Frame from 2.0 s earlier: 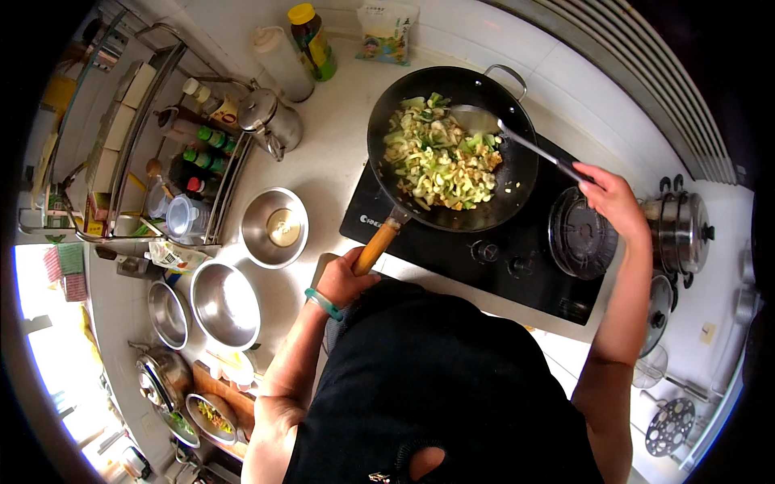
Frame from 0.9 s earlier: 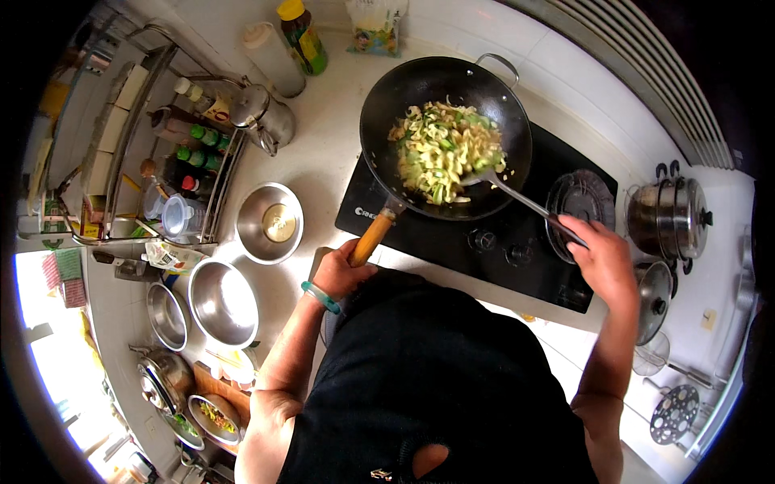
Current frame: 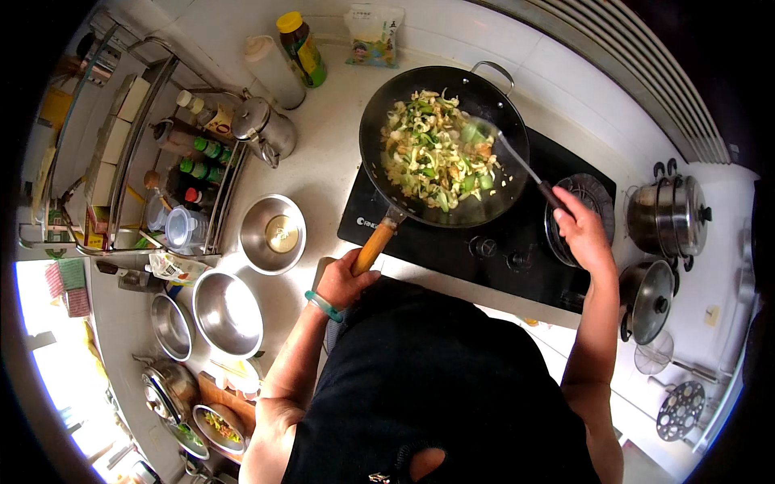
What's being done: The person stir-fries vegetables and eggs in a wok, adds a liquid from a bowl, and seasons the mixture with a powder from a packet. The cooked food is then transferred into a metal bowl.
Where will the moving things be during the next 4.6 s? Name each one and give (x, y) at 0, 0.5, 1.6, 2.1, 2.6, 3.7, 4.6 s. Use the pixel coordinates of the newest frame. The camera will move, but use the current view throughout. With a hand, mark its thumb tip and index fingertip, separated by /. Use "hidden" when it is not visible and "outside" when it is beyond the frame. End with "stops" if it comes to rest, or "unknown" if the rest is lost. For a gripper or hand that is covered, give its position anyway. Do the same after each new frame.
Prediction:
metal spatula with dark handle: (518, 160) (469, 144) (512, 185) (514, 168) (480, 188) (480, 127) (501, 172)
left hand: (379, 275)/(366, 254) (377, 276)/(368, 256) (380, 274)/(366, 253) (373, 268)/(355, 248) (375, 270)/(356, 249) (374, 270)/(358, 247) (360, 281)/(339, 248)
right hand: (558, 218)/(556, 196) (517, 192)/(509, 163) (561, 237)/(558, 213) (554, 219)/(553, 195) (539, 230)/(532, 204) (525, 164)/(519, 141) (528, 225)/(534, 189)

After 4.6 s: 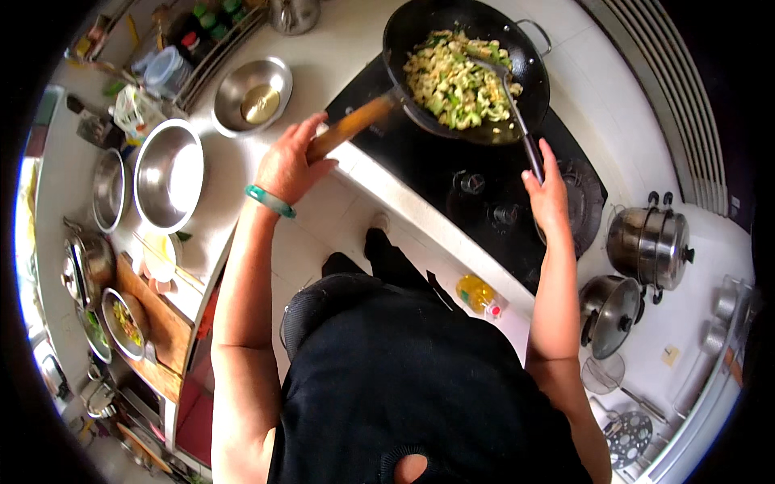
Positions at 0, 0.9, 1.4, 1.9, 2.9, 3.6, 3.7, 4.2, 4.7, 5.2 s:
metal spatula with dark handle: (515, 111) (521, 112) (551, 159) (531, 130) (557, 121) (540, 89) (546, 94) (514, 58) (507, 102) (525, 127)
left hand: (330, 161)/(323, 114) (246, 331)/(226, 313) (282, 235)/(266, 211) (332, 152)/(312, 128) (346, 157)/(334, 133) (346, 156)/(334, 135) (347, 157)/(335, 135) (347, 157)/(335, 133) (348, 156)/(336, 132) (348, 148)/(332, 127)
right hand: (526, 174)/(543, 141) (539, 160)/(547, 149) (587, 218)/(594, 193) (567, 184)/(568, 160) (611, 177)/(607, 148) (572, 142)/(571, 129) (586, 147)/(583, 134) (555, 112)/(553, 89) (567, 173)/(561, 144) (519, 190)/(536, 166)

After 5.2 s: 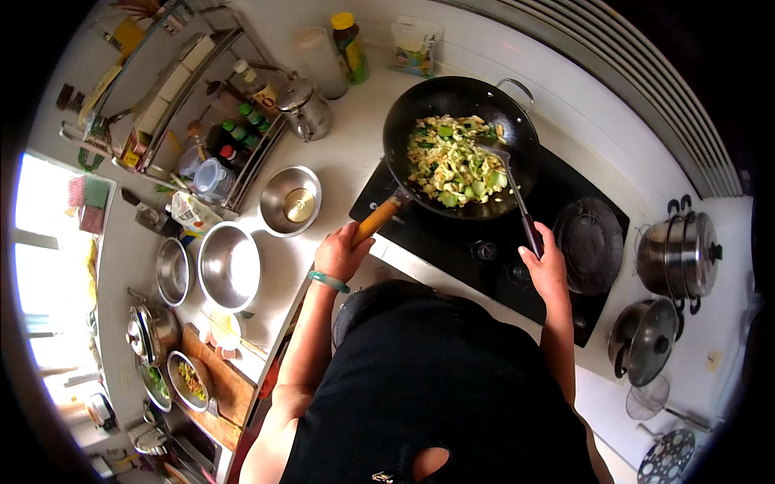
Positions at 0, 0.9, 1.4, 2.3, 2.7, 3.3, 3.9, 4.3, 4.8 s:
metal spatula with dark handle: (516, 194) (511, 182) (509, 182) (500, 180) (473, 193) stops
small white ceramic bowl: (225, 328) (225, 328) (225, 328) (225, 328) (225, 328) (233, 329) (235, 331) (217, 336) (226, 288)
pair of wooden chopsticks: (235, 336) (235, 336) (235, 336) (235, 336) (232, 325) (219, 340) (213, 357) (205, 360) (211, 289)
small stainless steel bowl: (289, 201) (289, 201) (289, 201) (289, 201) (289, 201) (289, 201) (293, 195) (290, 197) (217, 206)
left hand: (371, 243)/(356, 226) (385, 236)/(367, 227) (386, 237)/(368, 227) (245, 301)/(239, 304) (256, 331)/(256, 341) (243, 345)/(249, 343) (254, 348)/(253, 351) (243, 358)/(242, 359) (251, 303)/(250, 307)
right hand: (525, 250)/(538, 224) (520, 232)/(528, 211) (517, 228)/(525, 212) (526, 227)/(535, 201) (360, 195)/(357, 167) (322, 200)/(331, 202) (324, 198)/(328, 200) (333, 193)/(332, 191) (267, 197)/(269, 192)

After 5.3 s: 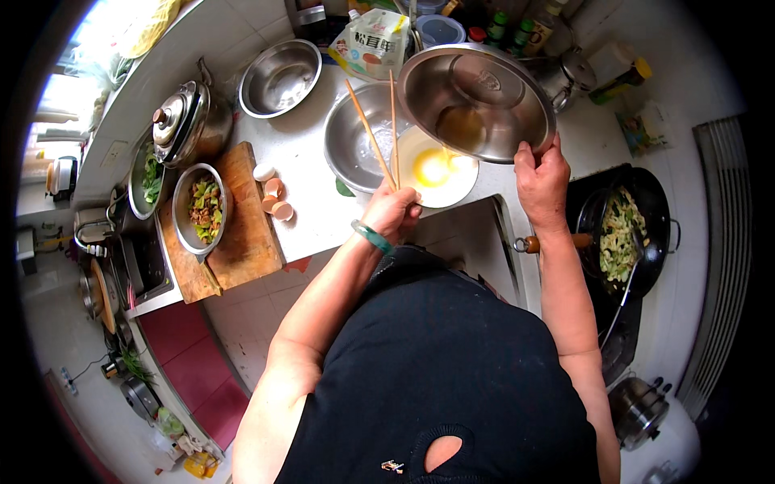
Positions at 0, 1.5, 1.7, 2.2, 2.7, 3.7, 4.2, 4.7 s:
small white ceramic bowl: (436, 169) (517, 236) (532, 251) (604, 284) (655, 267) (663, 235) (670, 238) (667, 244)
pair of wooden chopsticks: (383, 136) (502, 103) (518, 133) (637, 175) (692, 316) (669, 308) (676, 295) (668, 303)
small stainless steel bowl: (476, 103) (508, 133) stops
left hand: (418, 198)/(415, 182) (472, 209)/(475, 200) (481, 232)/(492, 215) (547, 265)/(553, 247) (618, 260)/(619, 240) (642, 217)/(634, 205) (650, 222)/(643, 205) (648, 220)/(640, 216)
right hand: (521, 147)/(532, 118) (463, 185)/(464, 179) (478, 199)/(478, 195) (612, 188)/(613, 188) (691, 312)/(692, 302) (662, 309)/(667, 308) stops

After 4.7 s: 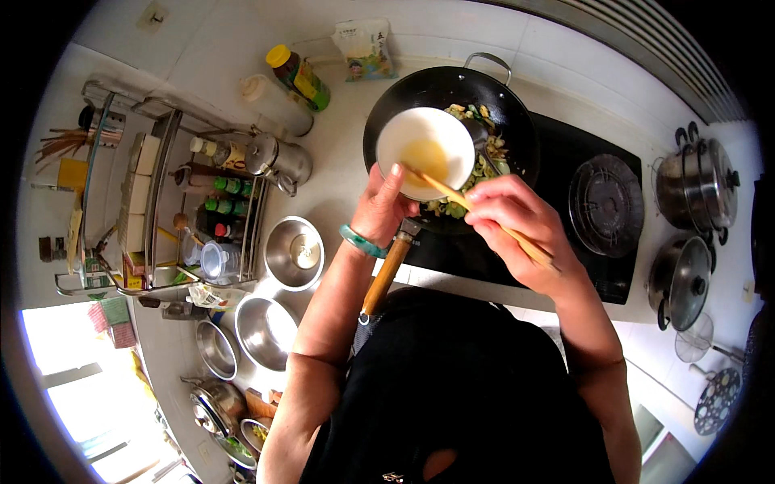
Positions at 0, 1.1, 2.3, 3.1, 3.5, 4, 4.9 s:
small white ceramic bowl: (425, 154) (403, 137) (417, 159) (419, 126) (419, 112) (393, 156) (277, 342)
pair of wooden chopsticks: (484, 215) (494, 224) (527, 155) (546, 193) (579, 209) (543, 165) (283, 364)
left hand: (393, 165)/(405, 154) (386, 163)/(374, 135) (400, 143)/(395, 150) (415, 148)/(396, 91) (410, 148)/(386, 83) (375, 173)/(348, 156) (280, 353)/(286, 340)
right hand: (485, 221)/(487, 215) (497, 239)/(500, 233) (559, 144)/(543, 153) (555, 189)/(548, 191) (590, 206)/(583, 205) (545, 180)/(546, 173) (316, 367)/(306, 370)

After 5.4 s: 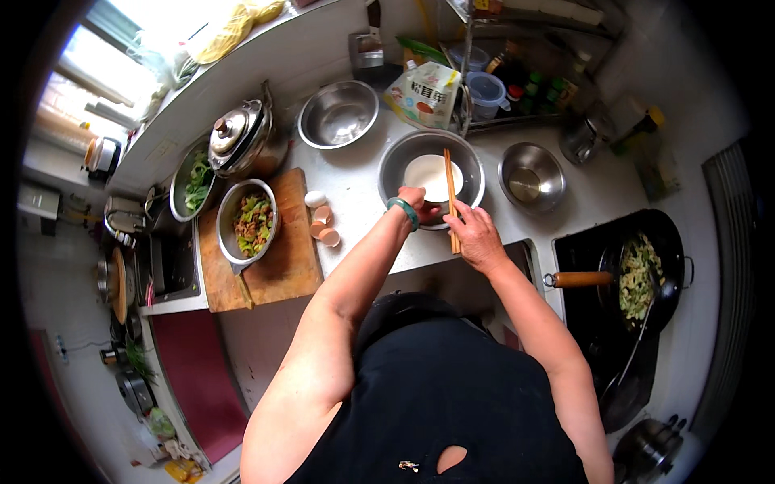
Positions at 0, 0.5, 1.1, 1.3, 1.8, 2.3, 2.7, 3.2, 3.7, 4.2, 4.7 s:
metal spatula with dark handle: (643, 327) (643, 327) (643, 327) (643, 327) (670, 335) (653, 298) (670, 336) (657, 325) (679, 292) (668, 347) (666, 326)
left hand: (425, 186)/(429, 189) (406, 196)/(400, 192) (454, 220)/(456, 212) (538, 256)/(538, 243) (563, 285)/(563, 264) (565, 290)/(563, 267) (564, 289)/(564, 269) (564, 290)/(563, 269) (566, 290)/(566, 267) (563, 288)/(564, 268) (558, 293)/(563, 268)
right hand: (457, 229)/(450, 218) (449, 229)/(439, 216) (614, 308)/(636, 290) (616, 363)/(644, 353) (654, 375)/(662, 363) (652, 341)/(652, 326) (656, 395)/(668, 371) (639, 376)/(652, 356) (665, 341)/(676, 323) (650, 404)/(662, 385) (653, 377)/(663, 359)

